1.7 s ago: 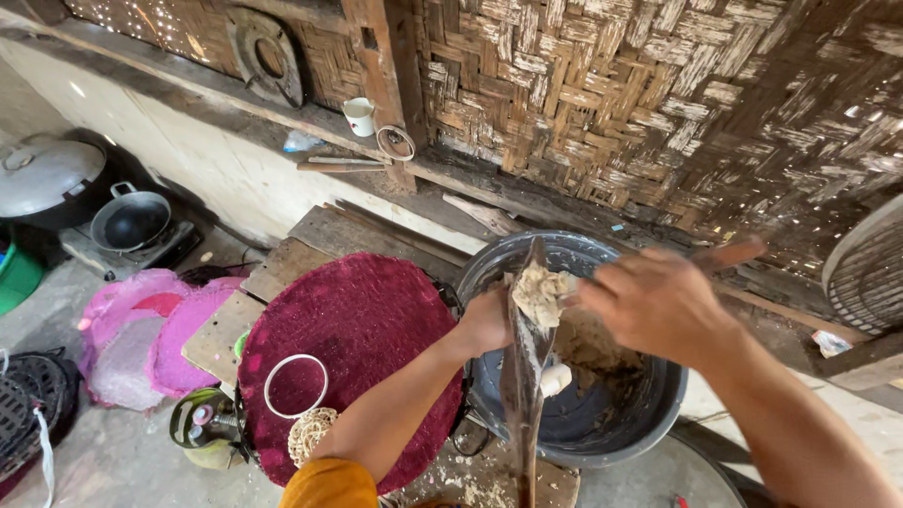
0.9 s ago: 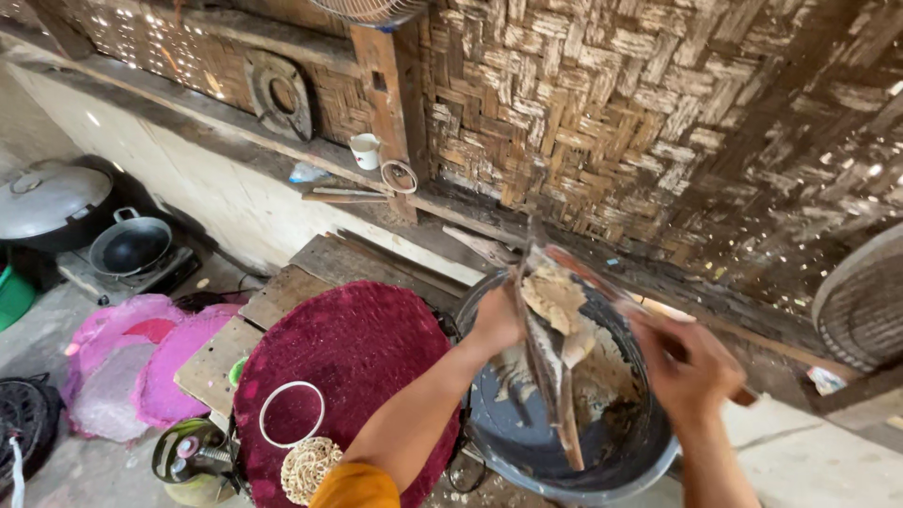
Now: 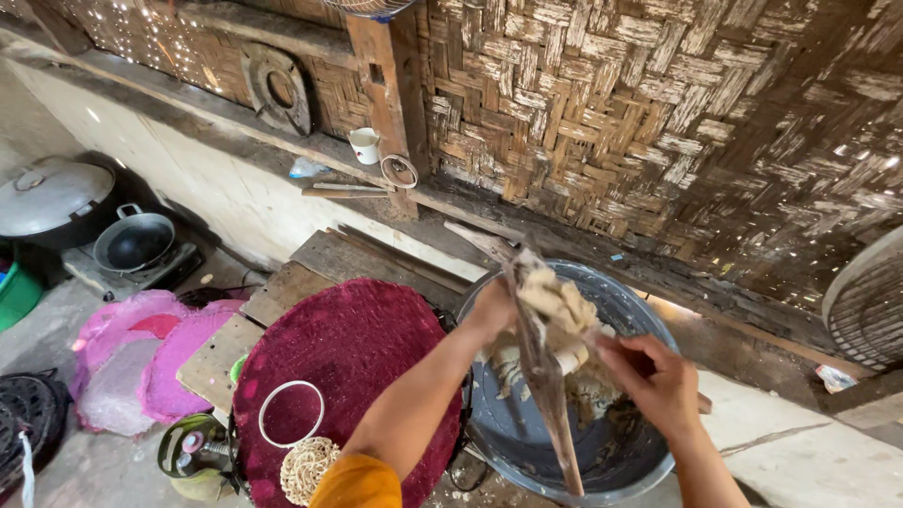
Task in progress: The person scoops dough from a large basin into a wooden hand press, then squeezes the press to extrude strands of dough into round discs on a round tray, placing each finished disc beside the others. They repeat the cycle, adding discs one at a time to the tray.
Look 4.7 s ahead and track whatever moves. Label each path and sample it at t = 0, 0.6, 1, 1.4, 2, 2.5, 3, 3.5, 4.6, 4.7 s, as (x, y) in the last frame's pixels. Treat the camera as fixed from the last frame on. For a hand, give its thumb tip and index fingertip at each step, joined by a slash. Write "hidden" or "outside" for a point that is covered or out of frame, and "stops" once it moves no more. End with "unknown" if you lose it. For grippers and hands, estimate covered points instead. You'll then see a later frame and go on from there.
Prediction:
wooden press half with metal barrel: (531, 313) (367, 277) (343, 365) (337, 418) (336, 413) (281, 433) (330, 393) (303, 383) (344, 389) (342, 392)
wooden press half with white plunger: (545, 374) (481, 384) (432, 431) (392, 428) (335, 423) (337, 401) (359, 362) (330, 355) (369, 372) (368, 377)
wooden-handled spatula: (642, 364) (645, 427) (622, 441) stops
left hand: (538, 290)/(532, 276) (416, 301)/(410, 275) (358, 396)/(356, 304) (341, 453)/(347, 409) (354, 445)/(356, 396) (150, 332)/(229, 254) (226, 278)/(265, 260) (197, 276)/(227, 263) (244, 291)/(275, 291) (236, 292)/(271, 288)
right hand: (608, 355)/(621, 342) (575, 389)/(601, 367) (505, 454)/(403, 422) (372, 487)/(394, 357) (340, 484)/(329, 383) (402, 444)/(376, 444) (382, 386)/(380, 407) (349, 387)/(359, 401) (415, 411)/(426, 417) (420, 412)/(429, 423)

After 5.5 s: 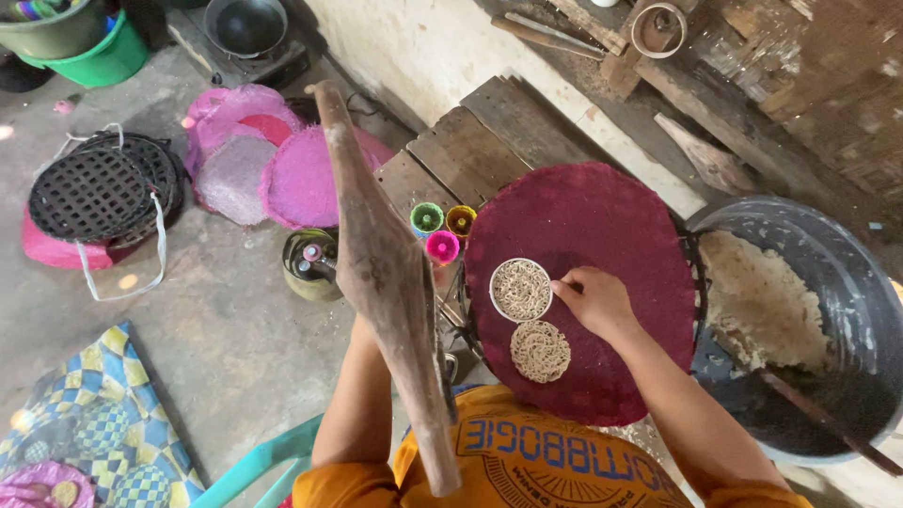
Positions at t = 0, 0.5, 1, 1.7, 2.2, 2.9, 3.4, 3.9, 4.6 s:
wooden press half with metal barrel: (430, 322) (427, 347) (486, 286) (555, 213) (535, 220) (533, 226) (578, 169) (737, 297) (719, 332)
wooden press half with white plunger: (384, 279) (369, 288) (416, 275) (590, 192) (558, 202) (563, 218) (614, 162) (807, 303) outside
white plastic ring mold: (521, 289) (531, 234) (523, 232) stops
left hand: (436, 253)/(405, 215) (436, 278)/(417, 242) (447, 276)/(433, 248) (454, 65)/(519, 52) (427, 79)/(482, 66) (432, 102)/(481, 107) (508, 80)/(556, 54) (714, 306)/(724, 283) (731, 373)/(779, 326)
right hand: (552, 283)/(563, 288) (559, 229)/(568, 230) (552, 223)/(565, 223) (632, 210)/(603, 252) (594, 214)/(583, 258) (604, 239)/(611, 271) (642, 206)/(614, 235) (790, 260)/(843, 236) outside

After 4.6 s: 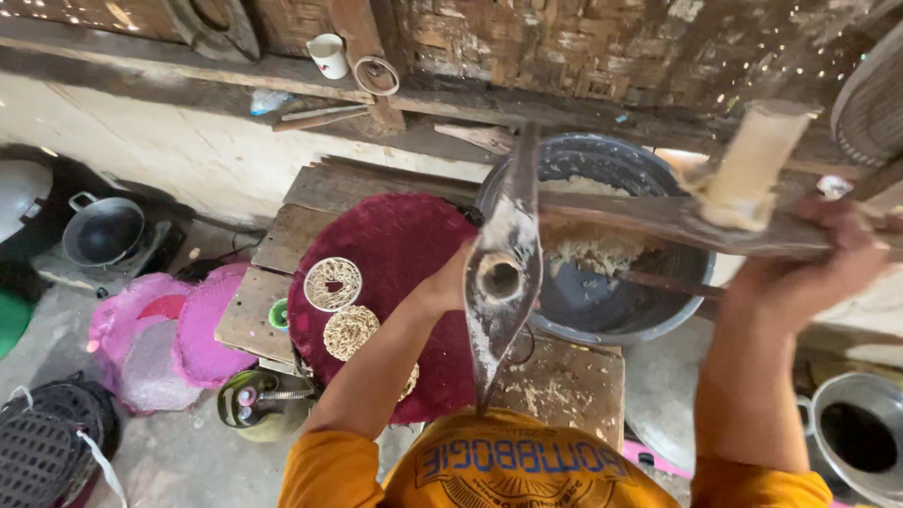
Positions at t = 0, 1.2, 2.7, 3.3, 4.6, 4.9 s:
wooden press half with metal barrel: (499, 275) (353, 348) (560, 271) (552, 255) (527, 248) (521, 239)
wooden press half with white plunger: (720, 226) (487, 315) (581, 335) (570, 324) (552, 323) (558, 312)
wooden-handled spatula: (670, 285) hidden (730, 193) (791, 178) (765, 194) (715, 207)
left hand: (525, 302)/(537, 245) (419, 353)/(395, 334) (563, 267)/(553, 248) (553, 252)/(545, 238) (540, 241)/(532, 229) (538, 234)/(535, 217)
right hand: (848, 234)/(824, 232) (548, 269)/(534, 241) (643, 245)/(628, 235) (692, 207)/(695, 199) (675, 202)/(696, 194) (662, 218)/(680, 206)

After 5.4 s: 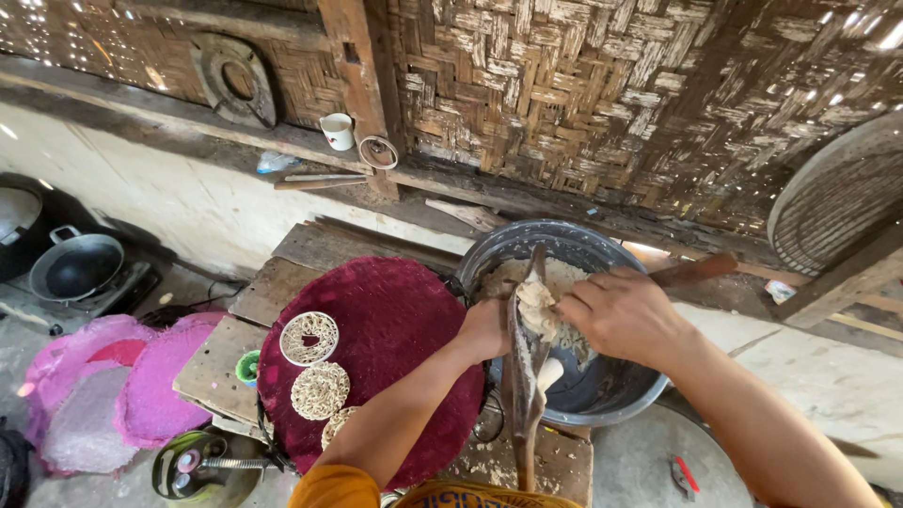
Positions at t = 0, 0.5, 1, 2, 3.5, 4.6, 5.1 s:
wooden press half with metal barrel: (523, 332) (522, 313) (509, 303) (522, 290) (395, 345) (332, 301) (366, 314)
wooden press half with white plunger: (528, 402) (536, 386) (528, 378) (558, 360) (515, 308) (403, 282) (406, 284)
wooden-handled spatula: (656, 279) (695, 269) (678, 286) (633, 343) hidden hidden hidden
left hand: (524, 325)/(520, 312) (523, 311)/(516, 290) (517, 300)/(510, 285) (539, 273)/(534, 261) (401, 343)/(396, 318) (298, 334)/(319, 241) (259, 210)/(296, 196)
right hand: (566, 315)/(573, 304) (618, 290)/(640, 286) (614, 300)/(621, 289) (599, 324)/(606, 318) (528, 334)/(509, 276) (423, 363)/(395, 324) (454, 320)/(445, 316)

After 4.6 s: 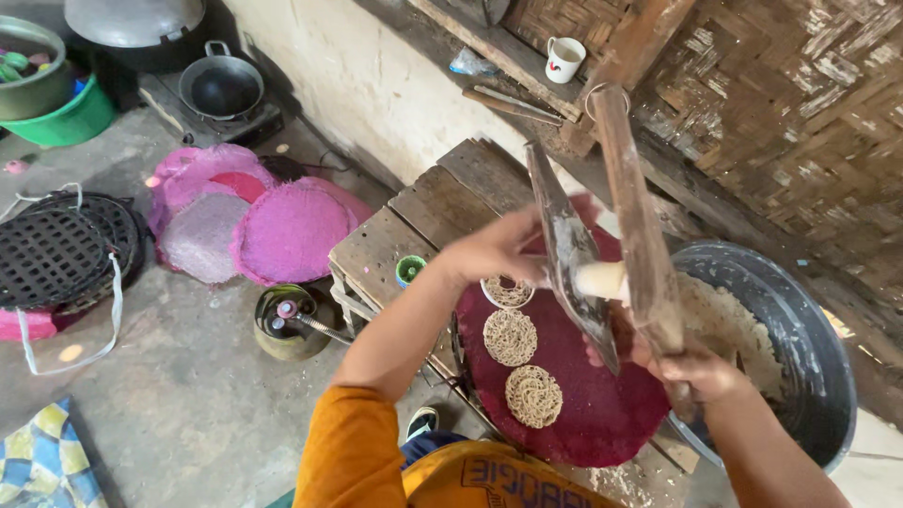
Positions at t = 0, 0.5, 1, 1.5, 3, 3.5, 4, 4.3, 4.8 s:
wooden press half with metal barrel: (571, 264) (566, 279) (539, 273) (528, 286) (311, 365) (324, 378) (334, 396) (374, 404) (419, 414)
wooden press half with white plunger: (652, 275) (631, 271) (583, 262) (568, 280) (265, 380) (269, 381) (273, 401) (315, 413) (377, 422)
white plastic ring mold: (508, 284) (508, 284) (508, 284) (508, 284) (505, 283) (499, 284) (598, 354) (576, 397) (569, 391)
left hand: (545, 289)/(587, 196) (506, 126)/(554, 128) (467, 133)/(499, 142) (455, 143)/(485, 152) (270, 300)/(152, 237) (252, 317)/(160, 245) (262, 343)/(157, 284) (327, 368)/(247, 324) (410, 376)/(361, 341)
right hand: (663, 375)/(601, 306) (670, 331)/(620, 308) (610, 324)/(590, 314) (601, 339)/(586, 345) (524, 271)/(533, 273) (518, 271)/(527, 271) (626, 346)/(634, 346) (602, 385)/(610, 386) (594, 370)/(600, 370)

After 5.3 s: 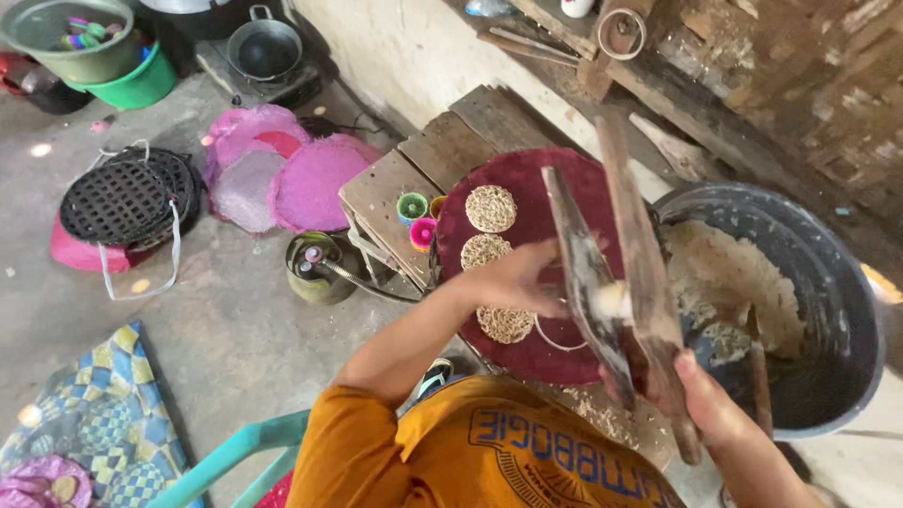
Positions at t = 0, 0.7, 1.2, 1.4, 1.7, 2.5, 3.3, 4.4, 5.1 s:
wooden press half with metal barrel: (587, 289) (609, 322) (602, 295) (612, 314) (578, 317) (610, 279) (451, 333) (456, 326) (643, 307)
wooden press half with white plunger: (649, 294) (654, 317) (641, 290) (653, 316) (614, 320) (650, 277) (414, 284) (417, 279) (707, 303)
white plastic ring mold: (563, 322) (563, 322) (563, 322) (563, 322) (563, 322) (563, 322) (561, 333) (550, 274) (545, 261)
left hand: (574, 317)/(600, 236) (534, 166)/(589, 158) (536, 137)/(592, 134) (554, 162)/(606, 170) (525, 166)/(576, 178) (587, 315)/(622, 262) (425, 291)/(430, 255) (445, 295)/(437, 254) (604, 311)/(606, 295)
right hand: (685, 349)/(609, 339) (693, 344)/(657, 371) (677, 322)/(661, 357) (690, 350)/(679, 393) (647, 355)/(636, 384) (673, 329)/(640, 343) (589, 322)/(595, 324) (579, 266)/(592, 269) (664, 318)/(695, 287)

